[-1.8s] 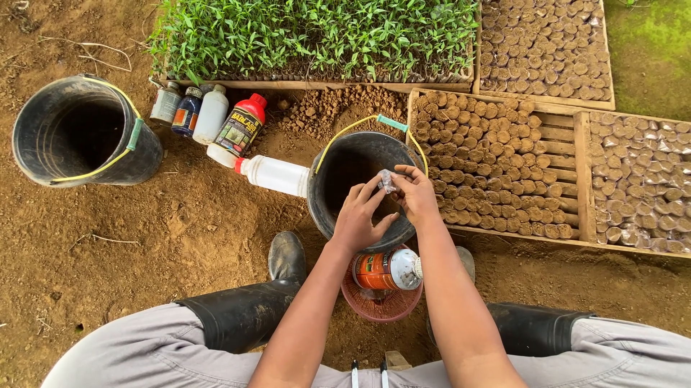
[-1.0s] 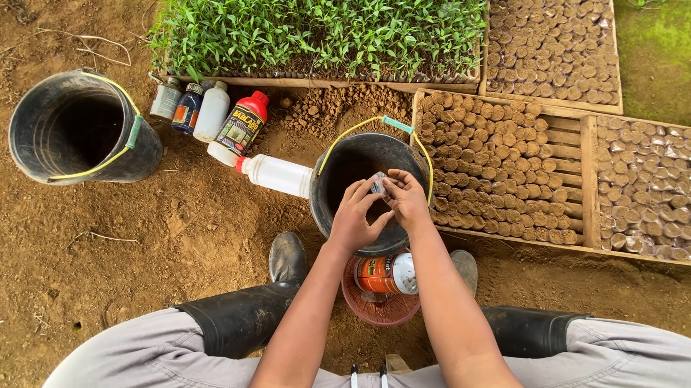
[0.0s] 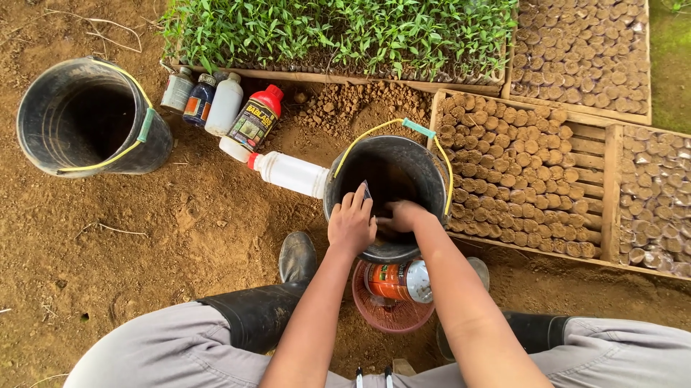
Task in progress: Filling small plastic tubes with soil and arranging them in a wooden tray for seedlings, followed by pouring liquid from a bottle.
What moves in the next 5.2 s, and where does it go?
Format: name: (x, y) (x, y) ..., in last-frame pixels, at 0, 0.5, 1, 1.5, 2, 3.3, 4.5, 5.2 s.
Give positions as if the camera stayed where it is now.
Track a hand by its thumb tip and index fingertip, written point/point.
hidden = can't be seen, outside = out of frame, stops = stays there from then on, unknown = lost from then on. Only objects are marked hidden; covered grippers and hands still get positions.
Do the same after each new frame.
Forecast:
small clear plastic seedling tube: (366, 191) (375, 198) (377, 201) (375, 198) (372, 195) (370, 192) (396, 194) (383, 191)
left hand: (372, 218)/(366, 203) (373, 223)/(375, 208) (373, 223)/(379, 210) (373, 220)/(377, 207) (369, 221)/(376, 204) (371, 219)/(376, 206) (398, 212)/(391, 171) (389, 196)/(382, 178)
right hand: (374, 221)/(387, 212) (392, 231)/(382, 219) (390, 206)/(386, 195) (393, 202)/(379, 194) (399, 197)/(381, 194) (385, 197)/(376, 188) (400, 190)/(395, 177) (389, 183)/(384, 189)

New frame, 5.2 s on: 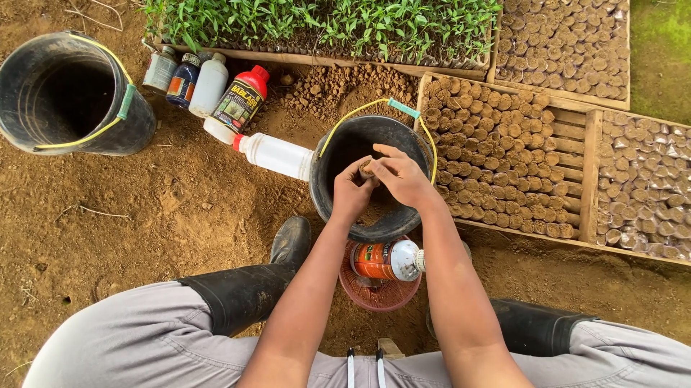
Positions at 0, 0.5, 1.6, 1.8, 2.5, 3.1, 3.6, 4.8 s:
small clear plastic seedling tube: (368, 170) (367, 170) (370, 167) (370, 169) (382, 179) (384, 176) (384, 176) (379, 180)
left hand: (375, 176)/(368, 158) (377, 175)/(371, 160) (388, 175)/(374, 154) (388, 176)/(374, 154) (393, 189)/(386, 168) (393, 188)/(389, 169) (391, 186)/(390, 165) (390, 188)/(386, 172)
right hand: (373, 160)/(368, 168) (379, 155)/(365, 160) (359, 214)/(361, 216) (360, 212)/(365, 210) (447, 130)/(419, 147) (442, 130)/(414, 155) (442, 128)/(415, 159) (389, 136)/(385, 146)

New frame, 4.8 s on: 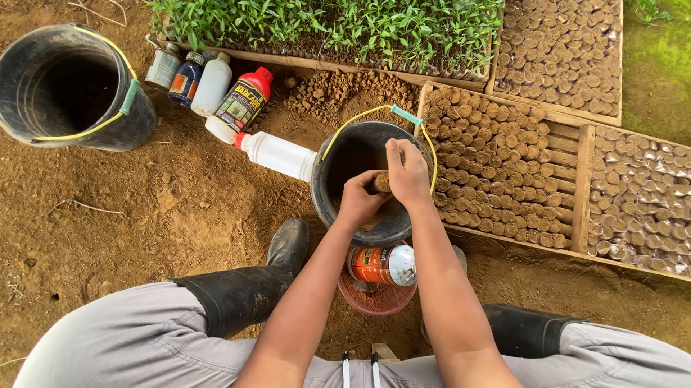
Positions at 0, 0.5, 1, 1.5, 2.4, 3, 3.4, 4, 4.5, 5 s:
small clear plastic seedling tube: (381, 183) (376, 196) (377, 183) (372, 180) (395, 198) (504, 215) (536, 186) (550, 133) (549, 142) (554, 150)
left hand: (392, 192)/(389, 176) (390, 198)/(386, 205) (389, 196)/(385, 177) (357, 159)/(366, 159) (385, 172)/(391, 187) (429, 213)/(394, 194) (425, 217)/(389, 200) (416, 228)/(383, 203) stops
right hand: (394, 140)/(389, 150) (372, 155)/(383, 175) (387, 141)/(389, 158) (367, 185)/(370, 163) (404, 203)/(401, 192) (495, 220)/(499, 213) (528, 192)/(536, 186) (546, 141)/(549, 136) (542, 148)/(546, 142) (549, 154)/(554, 149)

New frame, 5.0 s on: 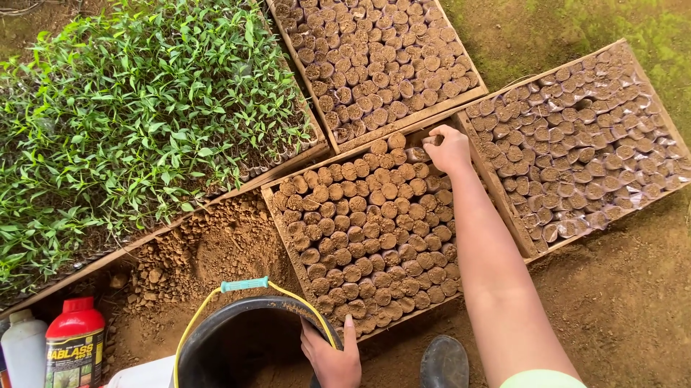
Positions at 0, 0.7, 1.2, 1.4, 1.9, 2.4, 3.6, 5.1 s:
small clear plastic seedling tube: (431, 141) (413, 140) (411, 137) (411, 137) (411, 135) (410, 138) (405, 150) hidden
left hand: (351, 324)/(305, 318) (350, 322)/(305, 319) (351, 321)/(305, 317) (350, 321)/(305, 316) (350, 321)/(305, 317) (351, 322)/(306, 317) (351, 307)/(317, 300) (256, 291)/(261, 286)
right hand: (430, 146)/(431, 137) (414, 141)/(418, 140) (420, 152)/(421, 149) (416, 153)/(420, 143) (418, 132)/(420, 135) (409, 135)/(413, 137) (398, 181)/(396, 174) (286, 305)/(285, 295)

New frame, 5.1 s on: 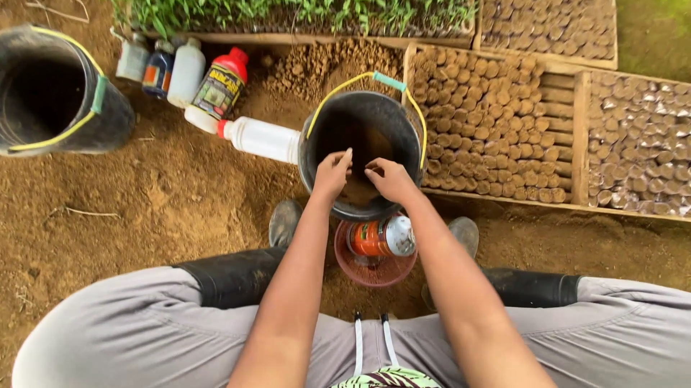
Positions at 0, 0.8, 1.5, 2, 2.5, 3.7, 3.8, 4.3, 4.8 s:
white bottle with orange label: (382, 237) (382, 237) (374, 237) (401, 181) (409, 173) (401, 179) (399, 178) (408, 160) (429, 153)
bunch of empty clear plastic sleeves: hidden hidden hidden (373, 233) (379, 238) (387, 238) (384, 238) (372, 244) (361, 192)
left hand: (349, 151)/(347, 156) (350, 268)/(353, 262) (341, 227)/(340, 234) (348, 239)/(365, 224) (355, 237)/(362, 222) (362, 256)/(391, 246) (365, 255)/(385, 248) (363, 255)/(364, 253) (360, 191)/(366, 183)
right hand: (368, 172)/(367, 167) (363, 176)/(369, 179) (381, 233)/(376, 222) (423, 205)/(419, 150) (405, 196)/(421, 150) (404, 199)/(413, 161) (403, 199)/(412, 162) (415, 176)/(429, 142) (453, 172)/(450, 134)

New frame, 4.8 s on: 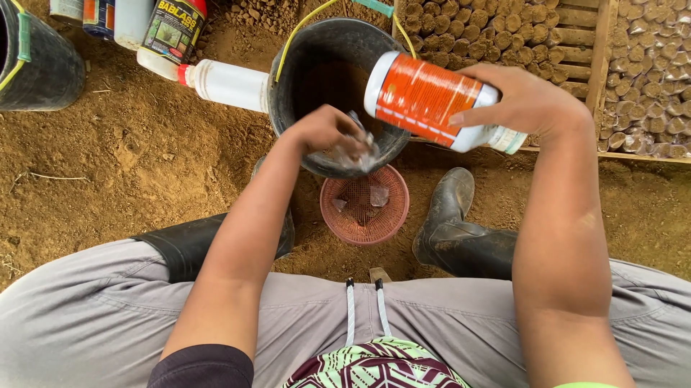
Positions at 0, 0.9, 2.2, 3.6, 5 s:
white bottle with orange label: (434, 102) (392, 104) (387, 93) (373, 195) (373, 195)
bunch of empty clear plastic sleeves: (354, 149) (318, 106) stops
loose clear plastic sleeve: (379, 196) (379, 196) (397, 211) (342, 137) (319, 139)
left hand: (356, 151)/(362, 143) (335, 161)/(334, 164) (389, 216)/(390, 213) (325, 136)/(325, 131) (312, 82)/(317, 94)
right hand: (460, 125)/(458, 81) (404, 116)/(416, 95) (400, 105)/(410, 80) (363, 131)/(358, 127) (328, 129)/(335, 118)

